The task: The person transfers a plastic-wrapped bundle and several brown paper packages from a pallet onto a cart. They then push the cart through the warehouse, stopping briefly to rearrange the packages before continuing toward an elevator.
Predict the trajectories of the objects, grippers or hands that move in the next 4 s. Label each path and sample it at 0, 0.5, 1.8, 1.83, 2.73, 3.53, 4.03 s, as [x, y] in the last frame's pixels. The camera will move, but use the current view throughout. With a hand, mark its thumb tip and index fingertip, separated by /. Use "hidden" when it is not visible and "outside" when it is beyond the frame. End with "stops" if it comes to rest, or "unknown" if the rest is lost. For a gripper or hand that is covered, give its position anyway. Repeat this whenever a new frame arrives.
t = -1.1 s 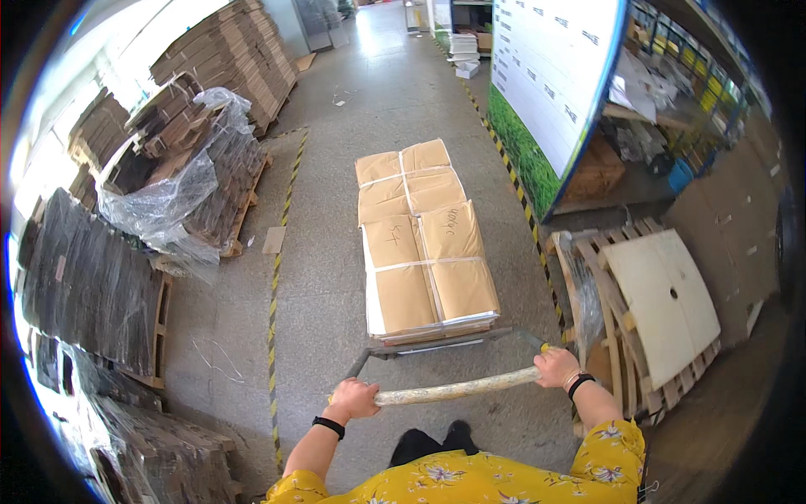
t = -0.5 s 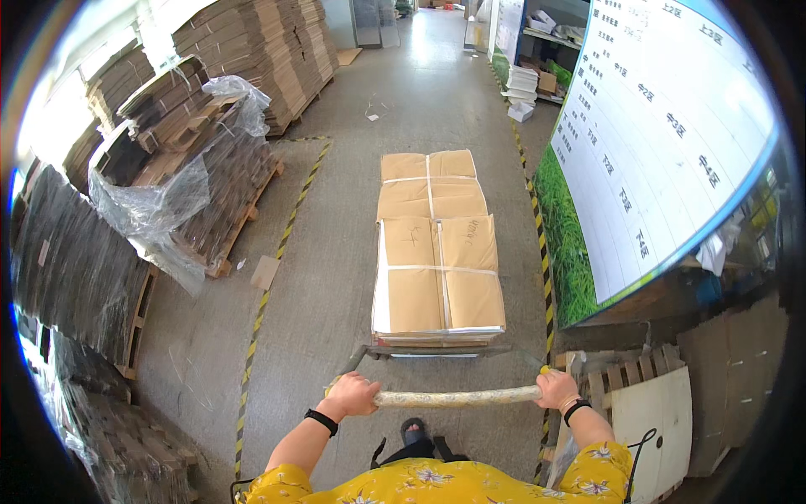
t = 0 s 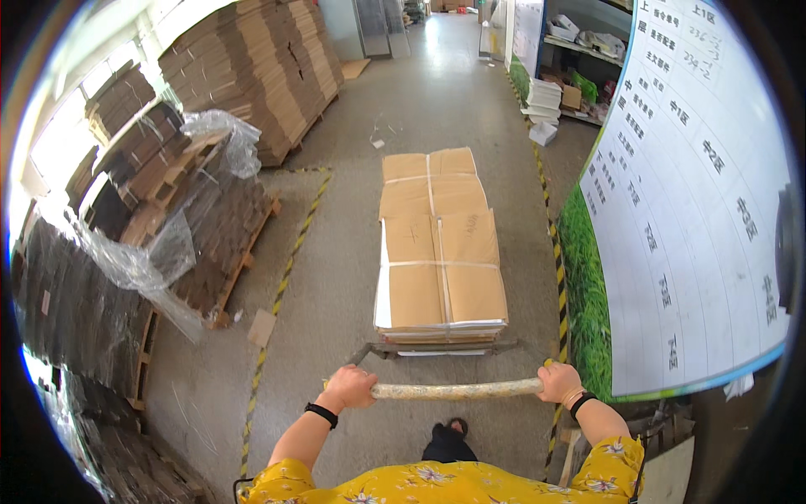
platform cart loaded with brown paper packages: [441, 272] [435, 164] [423, 62] [423, 62] [424, 39] [422, 28] [422, 23]
left hand: [372, 393]/[366, 385] [381, 253]/[378, 248] [393, 89]/[391, 88] [394, 88]/[392, 88] [402, 57]/[400, 56] [402, 41]/[401, 40] [402, 34]/[401, 33]
right hand: [537, 389]/[545, 377] [525, 254]/[529, 243] [469, 93]/[471, 87] [468, 92]/[471, 86] [455, 56]/[457, 52] [447, 40]/[448, 37] [442, 33]/[443, 30]

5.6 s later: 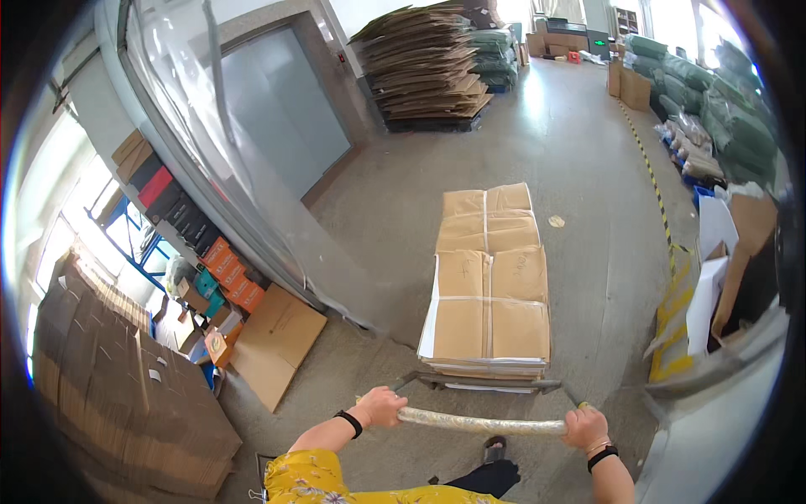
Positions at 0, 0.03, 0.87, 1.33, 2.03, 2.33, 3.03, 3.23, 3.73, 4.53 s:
platform cart loaded with brown paper packages: [486, 306] [490, 298] [514, 191] [509, 158] [500, 127] [498, 121] [496, 100] [502, 153] stops
left hand: [402, 415]/[397, 405] [406, 411]/[401, 401] [477, 283]/[473, 275] [493, 227]/[488, 221] [499, 170]/[494, 168] [502, 157]/[498, 157] [500, 128]/[497, 128] [464, 153]/[461, 157] [406, 142]/[404, 146] [355, 167]/[353, 170]
right hand: [570, 423]/[576, 422] [572, 416]/[579, 415] [600, 260]/[604, 250] [591, 203]/[593, 195] [571, 153]/[571, 147] [565, 141]/[564, 135] [565, 175]/[567, 178] [542, 180]/[546, 186] [487, 194]/[490, 198] [422, 144]/[425, 146]

